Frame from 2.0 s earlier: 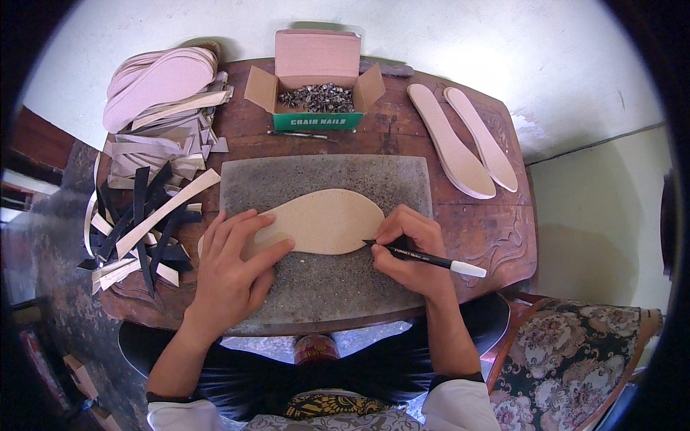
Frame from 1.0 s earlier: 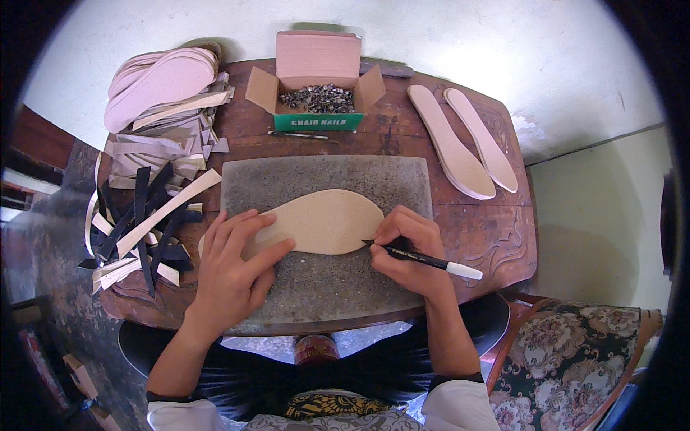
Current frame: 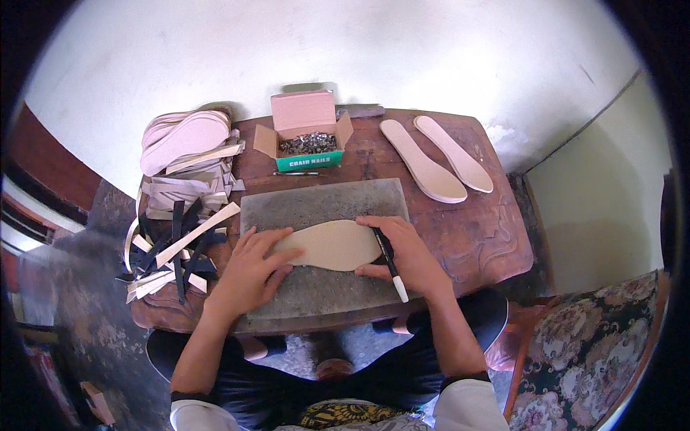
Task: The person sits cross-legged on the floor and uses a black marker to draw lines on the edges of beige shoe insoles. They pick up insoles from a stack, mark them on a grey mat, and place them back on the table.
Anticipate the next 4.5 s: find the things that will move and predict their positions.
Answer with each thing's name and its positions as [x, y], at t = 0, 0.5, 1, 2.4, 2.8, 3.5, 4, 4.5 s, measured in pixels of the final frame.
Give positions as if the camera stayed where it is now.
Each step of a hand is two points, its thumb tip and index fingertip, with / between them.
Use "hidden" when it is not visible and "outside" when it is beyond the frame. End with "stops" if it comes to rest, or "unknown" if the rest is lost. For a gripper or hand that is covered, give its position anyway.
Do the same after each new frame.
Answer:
black marker with white cap: [390, 262] [444, 264] [497, 206] [450, 216] [263, 134] [234, 129] [240, 115] [230, 113]
beige shoe insole: [318, 246] [361, 215] [454, 149] stops
beige shoe insole: [182, 143] [182, 143] [182, 143] [182, 143] [182, 143] [190, 146] [195, 151] [194, 153]
left hand: [284, 270]/[297, 249] [297, 226]/[300, 189] [416, 118]/[418, 105] [359, 193]/[362, 177] [157, 169]/[158, 161] [167, 175]/[153, 165] [169, 174]/[167, 171] [163, 172]/[162, 171]
right hand: [360, 275]/[363, 220] [404, 261]/[426, 210] [472, 194]/[498, 174] [413, 187]/[402, 167] [254, 156]/[243, 149] [236, 145]/[243, 132] [238, 141]/[247, 116] [236, 136]/[244, 120]

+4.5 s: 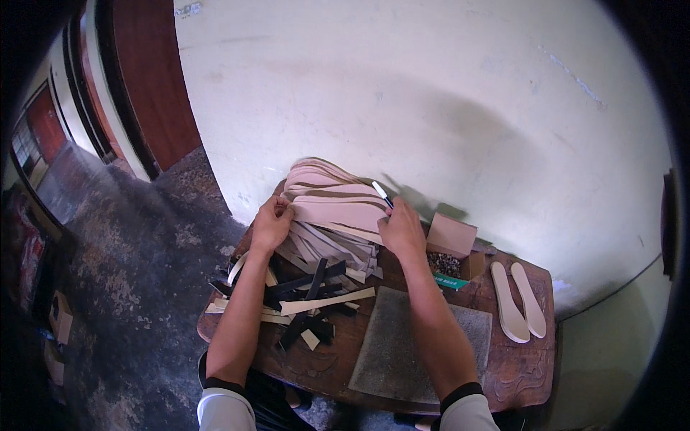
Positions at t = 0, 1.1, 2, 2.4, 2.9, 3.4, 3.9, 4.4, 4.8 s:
black marker with white cap: [385, 197] [382, 201] [464, 342] [504, 356] [463, 381] stops
beige shoe insole: [339, 213] [336, 212] [423, 379] [425, 380] [419, 379] stops
left hand: [294, 208]/[290, 206] [298, 205]/[296, 202] [408, 381]/[415, 362] [401, 389]/[417, 370] stops
right hand: [382, 221]/[393, 210] [376, 220]/[384, 212] [461, 354]/[463, 341] [500, 338]/[475, 340] [437, 370]/[445, 364] stops

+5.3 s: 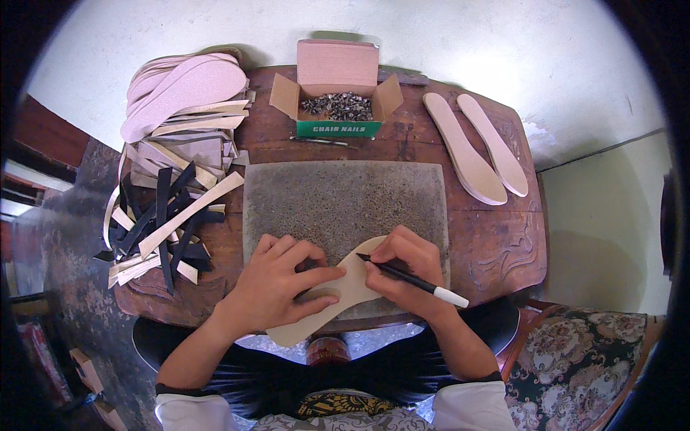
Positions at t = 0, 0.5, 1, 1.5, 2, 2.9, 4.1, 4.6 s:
black marker with white cap: [413, 279] [419, 278] [420, 275] [418, 277] [417, 276] [417, 277] [432, 277] [430, 277]
right hand: [367, 270]/[381, 260] [370, 268]/[383, 258] [374, 264]/[387, 256] [373, 265]/[387, 255] [376, 263]/[386, 255] [374, 265]/[386, 256] [392, 257]/[406, 252] [390, 258]/[403, 253]

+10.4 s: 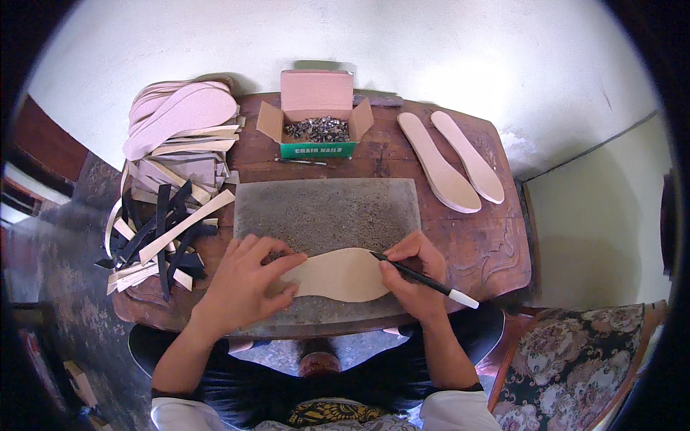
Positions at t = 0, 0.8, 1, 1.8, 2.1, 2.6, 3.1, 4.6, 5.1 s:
black marker with white cap: [426, 280] [395, 289] [396, 290] [395, 292] [394, 292] [392, 292] [393, 292] [402, 287] [401, 288]
beige shoe insole: [319, 276] [316, 251] stops
left hand: [293, 302]/[302, 262] [294, 282]/[298, 253] stops
right hand: [379, 264]/[392, 259] [353, 279]/[364, 271] [353, 282]/[365, 274] [352, 283]/[363, 277] unknown

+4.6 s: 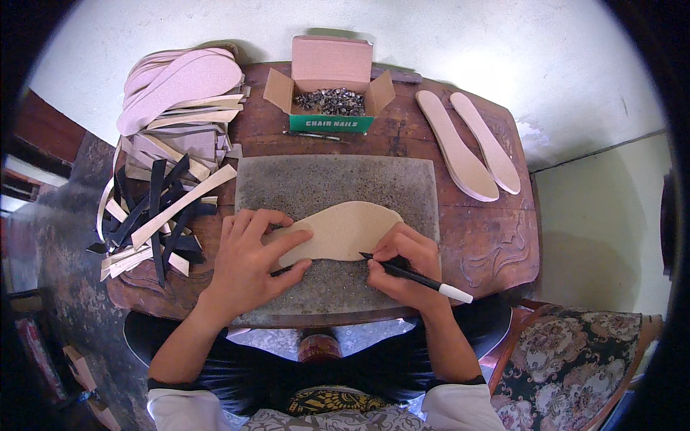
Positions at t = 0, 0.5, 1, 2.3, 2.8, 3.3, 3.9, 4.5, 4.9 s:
black marker with white cap: [416, 277] [415, 278] [415, 278] [437, 270] [426, 268] [424, 273] stops
left hand: [303, 267]/[306, 236] [303, 267]/[306, 236] [299, 265]/[306, 236] [284, 258]/[296, 231] stops
right hand: [373, 264]/[384, 257] [372, 266]/[383, 259] [371, 265]/[383, 259] [387, 256]/[398, 249] [379, 259]/[391, 252] [379, 262]/[390, 255] stops

